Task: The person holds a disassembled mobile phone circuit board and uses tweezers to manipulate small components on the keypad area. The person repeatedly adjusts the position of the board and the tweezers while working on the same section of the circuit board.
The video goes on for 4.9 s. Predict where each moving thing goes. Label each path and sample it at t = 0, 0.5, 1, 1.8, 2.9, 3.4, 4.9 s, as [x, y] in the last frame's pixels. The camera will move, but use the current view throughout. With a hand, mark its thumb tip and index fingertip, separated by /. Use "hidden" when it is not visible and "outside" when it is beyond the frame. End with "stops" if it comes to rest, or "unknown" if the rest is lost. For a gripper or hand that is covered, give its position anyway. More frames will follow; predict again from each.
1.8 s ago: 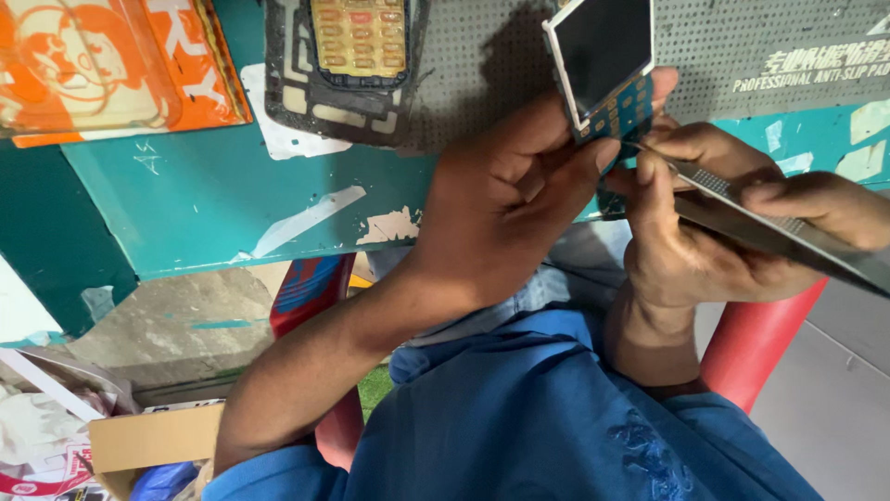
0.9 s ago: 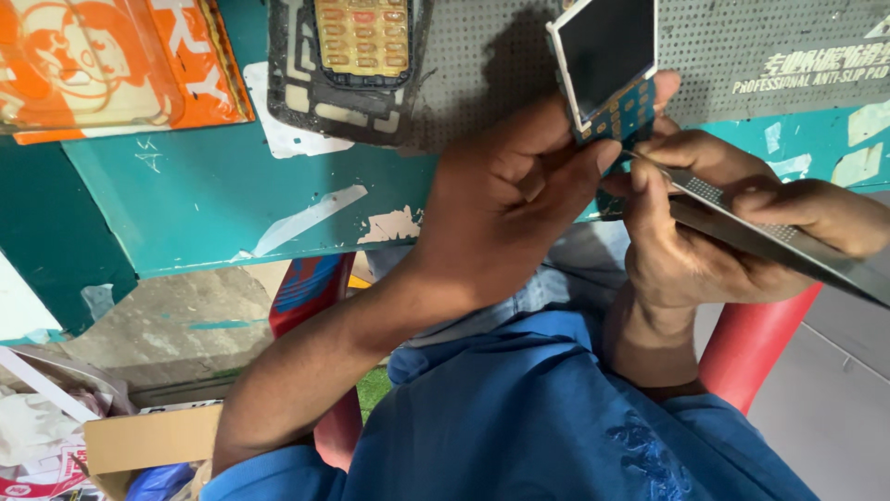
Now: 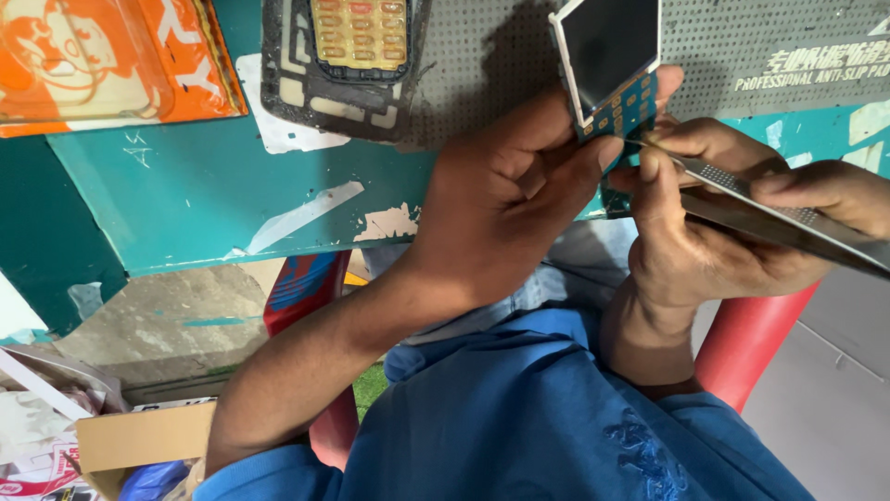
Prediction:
left hand: [608, 154]/[647, 76] [608, 150]/[644, 80] [603, 144]/[640, 76] [613, 145]/[651, 80] [610, 141]/[640, 66] [597, 146]/[629, 77] [610, 142]/[646, 67]
right hand: [664, 137]/[745, 138] [664, 133]/[781, 142] [661, 141]/[782, 140] [656, 134]/[719, 138] [656, 129]/[735, 128] [656, 127]/[741, 131] [653, 129]/[706, 138]

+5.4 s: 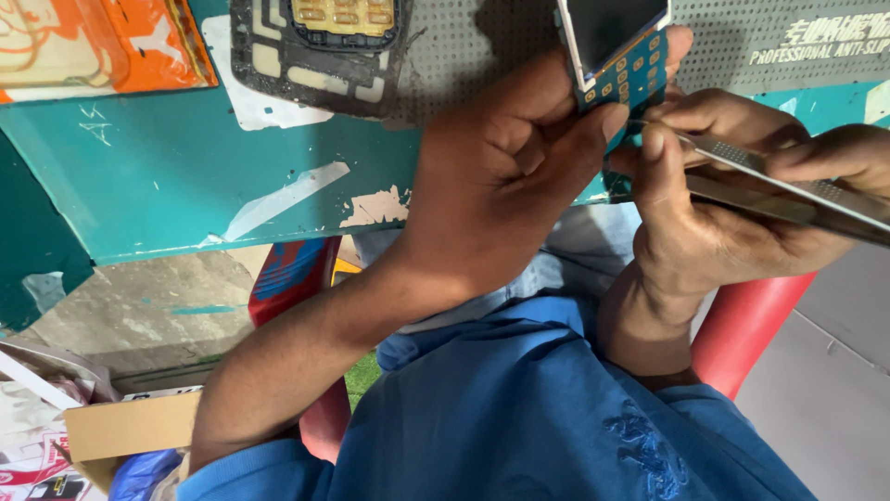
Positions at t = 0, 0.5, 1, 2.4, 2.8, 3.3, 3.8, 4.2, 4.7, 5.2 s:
metal tweezers: [784, 191] [778, 194] [788, 186] [785, 190] [784, 192] [783, 198] [787, 194] [777, 198] [772, 201] [814, 186]
left hand: [614, 121]/[649, 32] [615, 121]/[652, 39] [617, 120]/[657, 30] [616, 120]/[654, 34] [618, 118]/[651, 30] [613, 130]/[648, 42] [613, 130]/[646, 47] [607, 133]/[641, 47] [608, 131]/[644, 50] [603, 121]/[633, 62]
right hand: [660, 113]/[726, 119] [660, 111]/[725, 117] [663, 113]/[719, 122] [657, 114]/[717, 120] [653, 108]/[720, 123] [655, 126]/[806, 112] [657, 119]/[788, 108] [649, 123]/[801, 115] [645, 125]/[823, 119] [693, 132]/[818, 137]

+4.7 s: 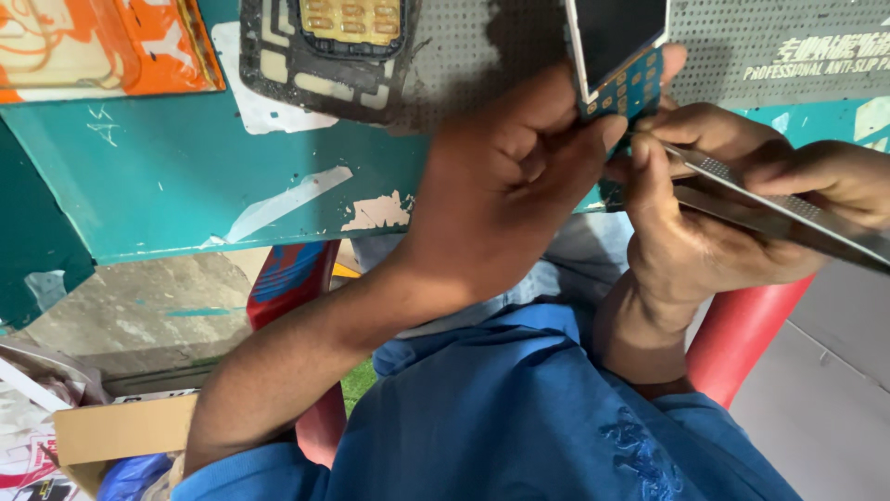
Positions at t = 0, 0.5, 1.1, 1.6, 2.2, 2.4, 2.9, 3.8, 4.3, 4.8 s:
phone circuit board with screen: [619, 46] [614, 43] [612, 42] [641, 54] stops
metal tweezers: [772, 207] [811, 193] [795, 195] [791, 229] [786, 226] [784, 223] [784, 221] [776, 219] [778, 215] [781, 213]
left hand: [615, 135]/[653, 56] [611, 125]/[642, 68] [608, 136]/[644, 60] [624, 148]/[670, 74] [616, 151]/[656, 84] [629, 140]/[669, 63] stops
right hand: [648, 130]/[824, 129] [696, 138]/[816, 146] [710, 152]/[810, 169] [697, 148]/[831, 172] [696, 141]/[784, 174] [688, 139]/[767, 165] [693, 137]/[784, 167] [686, 138]/[767, 153] [683, 140]/[778, 148] [690, 135]/[778, 146]

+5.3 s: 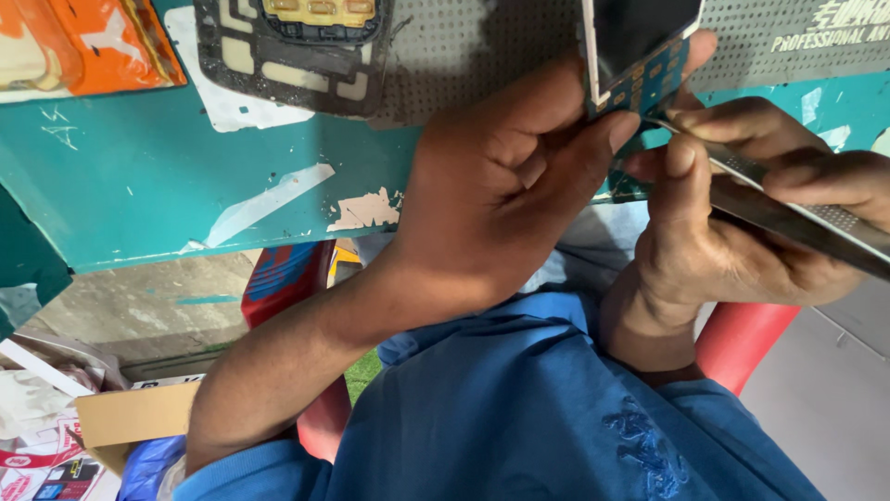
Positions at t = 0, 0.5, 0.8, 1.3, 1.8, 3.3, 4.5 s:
phone circuit board with screen: [640, 40] [630, 41] [633, 40] [633, 39] [630, 44] [637, 18] [625, 15]
metal tweezers: [791, 210] [786, 211] [790, 211] [784, 209] [779, 213] [777, 195] [782, 191]

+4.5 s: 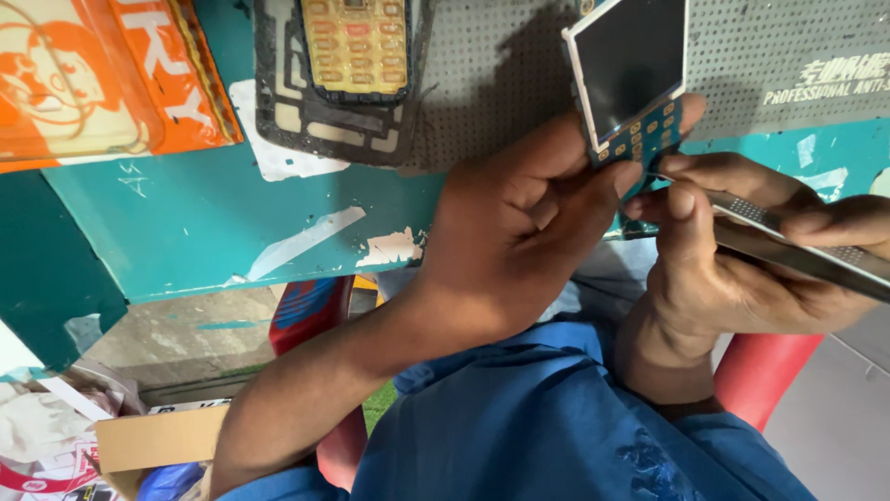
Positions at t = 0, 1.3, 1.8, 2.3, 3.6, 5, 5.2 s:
metal tweezers: [793, 244] [857, 217] [838, 226] [830, 241] [825, 265] stops
left hand: [627, 180]/[666, 109] [612, 180]/[648, 115] [627, 176]/[657, 121] [631, 190]/[665, 133] [634, 194]/[668, 139] [635, 192]/[672, 138] [638, 189]/[676, 134]
right hand: [693, 170]/[792, 198] [762, 176]/[856, 191] [729, 179]/[835, 192] [727, 176]/[836, 223] [705, 187]/[818, 229] [708, 178]/[808, 228] [703, 182]/[801, 227]

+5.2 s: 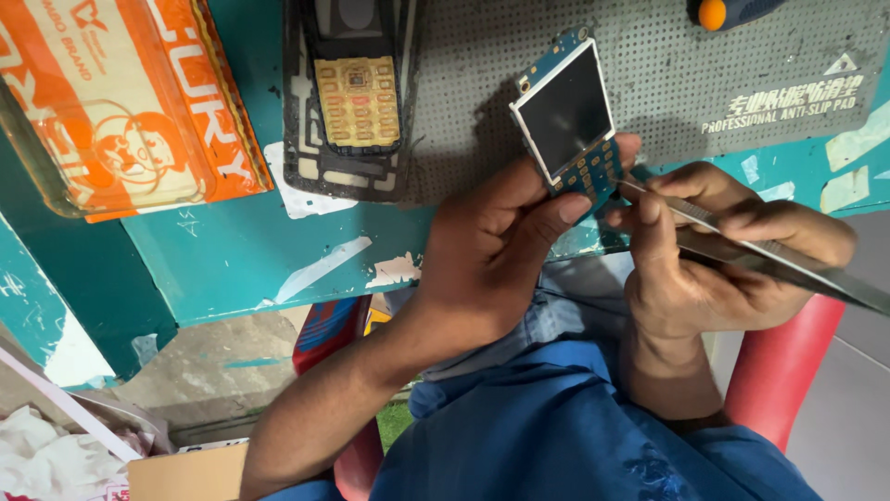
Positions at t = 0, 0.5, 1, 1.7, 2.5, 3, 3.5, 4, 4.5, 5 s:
phone circuit board with screen: [569, 122] [566, 116] [572, 114] [574, 114] [575, 111] [574, 112] [569, 113] [572, 121] [577, 170] [604, 127]
metal tweezers: [759, 253] [762, 245] [761, 245] [766, 241] [768, 239] [767, 241] [762, 238] [786, 248] outside hidden
left hand: [584, 200]/[610, 153] [578, 196]/[602, 154] [583, 196]/[606, 154] [588, 195]/[614, 154] [589, 193]/[614, 148] [587, 195]/[614, 150] [581, 196]/[611, 150] [589, 204]/[621, 159] [593, 259]/[627, 195] [605, 226]/[643, 147]
right hand: [654, 190]/[741, 223] [657, 187]/[747, 218] [655, 183]/[746, 219] [665, 180]/[750, 215] [667, 176]/[752, 211] [662, 178]/[758, 205] [659, 181]/[755, 212] [668, 188]/[763, 218] [810, 321]/outside outside

